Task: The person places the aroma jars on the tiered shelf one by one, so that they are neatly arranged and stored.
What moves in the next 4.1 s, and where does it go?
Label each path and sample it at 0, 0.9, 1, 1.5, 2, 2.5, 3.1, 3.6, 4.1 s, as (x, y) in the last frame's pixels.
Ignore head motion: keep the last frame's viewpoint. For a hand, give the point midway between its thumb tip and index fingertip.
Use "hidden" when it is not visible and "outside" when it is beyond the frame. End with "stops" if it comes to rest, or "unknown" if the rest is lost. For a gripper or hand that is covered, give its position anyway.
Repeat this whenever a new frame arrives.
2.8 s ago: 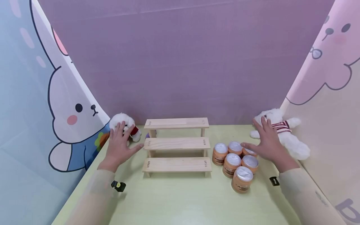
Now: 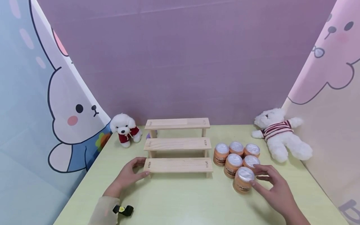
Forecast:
orange aroma jar with silver lid: (244, 180) (243, 180) (243, 180) (243, 182) (243, 183) (243, 184) (243, 182) (240, 171) (233, 154)
right hand: (251, 175) (246, 179) (246, 179) (245, 180) (244, 180) (243, 181) (243, 179) (242, 167) (236, 150)

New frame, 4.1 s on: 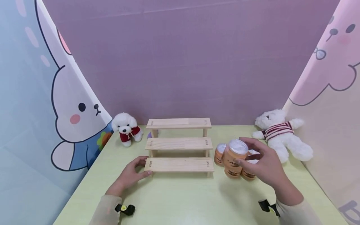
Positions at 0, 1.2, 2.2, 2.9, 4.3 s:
orange aroma jar with silver lid: (235, 154) (207, 126) (186, 117) (181, 117) (170, 116)
right hand: (237, 150) (208, 122) (185, 112) (180, 113) (172, 112)

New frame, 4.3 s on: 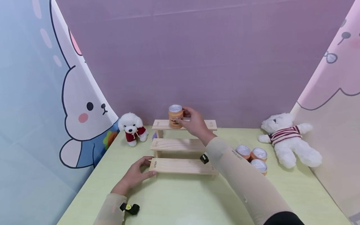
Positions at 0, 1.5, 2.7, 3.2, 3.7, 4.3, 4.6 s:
right hand: (178, 114) (196, 125) (226, 148) (240, 153) (252, 159) (261, 162) (260, 166)

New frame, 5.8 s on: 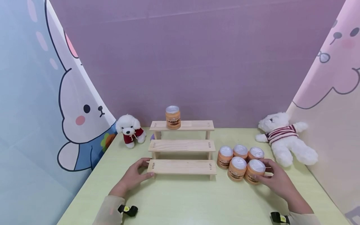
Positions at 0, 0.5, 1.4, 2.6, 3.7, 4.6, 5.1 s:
orange aroma jar with silver lid: (255, 171) (255, 172) (256, 171) (259, 158) (241, 139) (226, 125) (214, 120)
right hand: (255, 169) (255, 169) (256, 169) (261, 154) (244, 135) (227, 121) (215, 116)

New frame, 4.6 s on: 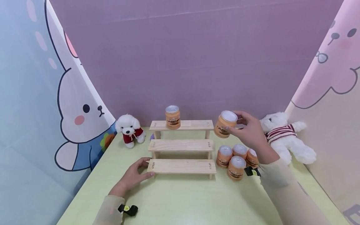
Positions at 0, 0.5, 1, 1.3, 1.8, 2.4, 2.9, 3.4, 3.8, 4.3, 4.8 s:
orange aroma jar with silver lid: (226, 124) (214, 120) (205, 117) (201, 117) (196, 118) stops
right hand: (227, 120) (214, 115) (205, 113) (201, 112) (195, 112) (193, 113) (193, 113) (193, 113) (195, 113) (209, 119) (220, 130)

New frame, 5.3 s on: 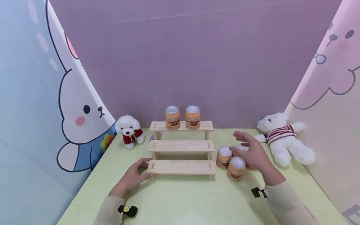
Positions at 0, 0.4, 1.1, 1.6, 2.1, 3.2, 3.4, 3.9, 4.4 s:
orange aroma jar with silver lid: (251, 162) (251, 162) (251, 162) (255, 157) (255, 157) (254, 157) (254, 157) (255, 156) (259, 153)
right hand: (232, 140) (242, 145) (254, 150) (254, 153) (254, 154) (254, 155) (254, 155) (256, 153) (260, 150)

